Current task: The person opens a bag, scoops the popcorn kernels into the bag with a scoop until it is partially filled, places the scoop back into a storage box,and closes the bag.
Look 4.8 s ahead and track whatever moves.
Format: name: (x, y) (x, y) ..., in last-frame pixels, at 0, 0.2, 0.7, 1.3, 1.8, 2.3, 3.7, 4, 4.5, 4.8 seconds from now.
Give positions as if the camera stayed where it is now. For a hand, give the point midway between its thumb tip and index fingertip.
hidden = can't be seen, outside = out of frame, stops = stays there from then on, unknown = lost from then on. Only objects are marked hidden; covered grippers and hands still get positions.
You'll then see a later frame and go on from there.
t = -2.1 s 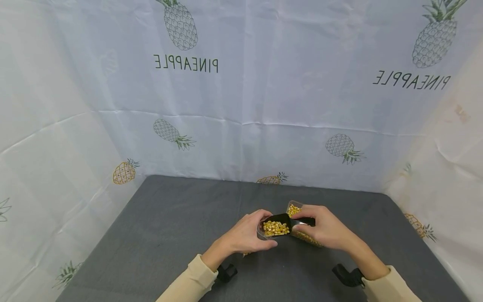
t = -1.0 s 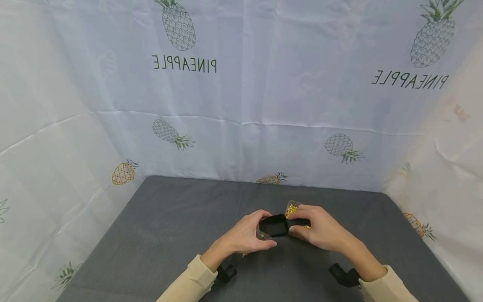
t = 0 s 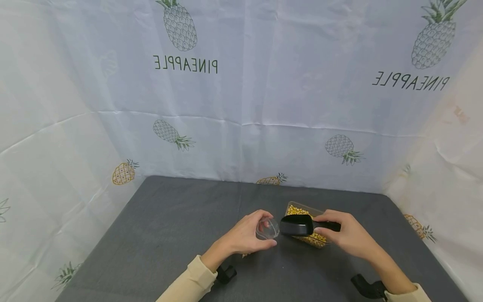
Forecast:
black plastic scoop: (302, 225) (306, 224) (317, 222) (327, 222) (327, 220) (328, 220) (311, 221) (312, 220) stops
right hand: (315, 228) (320, 228) (329, 226) (339, 227) (338, 225) (339, 225) (318, 226) (318, 225) (322, 224) (325, 225)

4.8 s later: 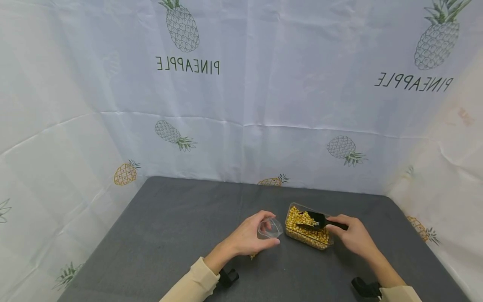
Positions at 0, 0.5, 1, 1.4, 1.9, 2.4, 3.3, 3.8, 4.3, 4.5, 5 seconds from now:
black plastic scoop: (317, 221) (318, 220) (318, 220) (318, 220) (316, 221) (312, 221) (302, 224) (296, 226) (291, 227) (290, 227) (285, 228)
right hand: (327, 226) (330, 227) (330, 226) (330, 225) (329, 225) (326, 225) (315, 227) (309, 228) (304, 228) (302, 229) (295, 232)

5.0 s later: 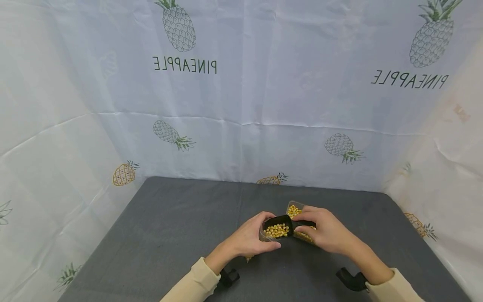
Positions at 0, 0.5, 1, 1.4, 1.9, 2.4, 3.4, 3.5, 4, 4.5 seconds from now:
black plastic scoop: (283, 226) (282, 226) (290, 225) (300, 223) (312, 221) (320, 221) (320, 227) (319, 227) (313, 225) (308, 224)
right hand: (293, 229) (292, 230) (302, 229) (313, 227) (325, 224) (333, 225) (330, 231) (329, 232) (321, 231) (313, 230)

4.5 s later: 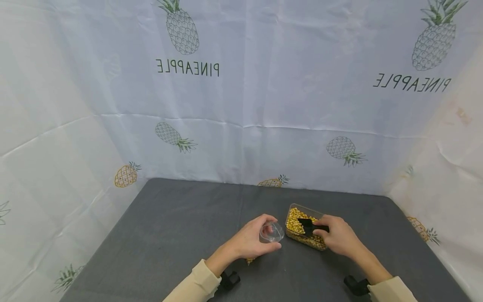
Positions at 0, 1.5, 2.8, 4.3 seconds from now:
black plastic scoop: (309, 226) (314, 226) (315, 222) (297, 228)
right hand: (315, 233) (327, 232) (327, 228) (310, 231)

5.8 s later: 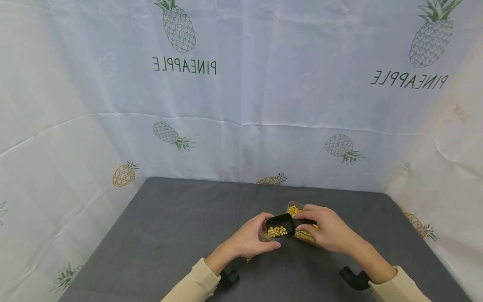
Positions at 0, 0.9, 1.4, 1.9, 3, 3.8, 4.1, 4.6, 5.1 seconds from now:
black plastic scoop: (285, 225) (291, 224) (302, 223) (312, 223) (327, 222) (322, 222) (317, 222) (314, 222) (312, 221)
right hand: (296, 228) (302, 229) (315, 228) (324, 227) (339, 226) (332, 228) (326, 228) (323, 227) (320, 226)

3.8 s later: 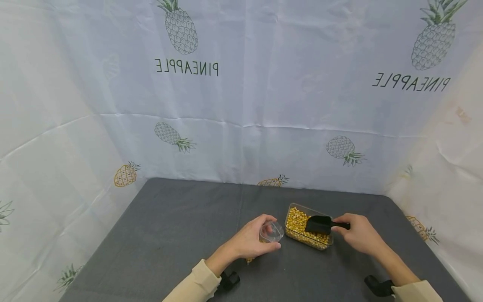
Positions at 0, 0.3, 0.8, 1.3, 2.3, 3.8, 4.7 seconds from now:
black plastic scoop: (323, 224) (318, 224) (315, 223) (313, 223) (313, 221) (308, 220) (298, 227)
right hand: (334, 230) (327, 230) (324, 229) (321, 228) (325, 228) (321, 224) (310, 229)

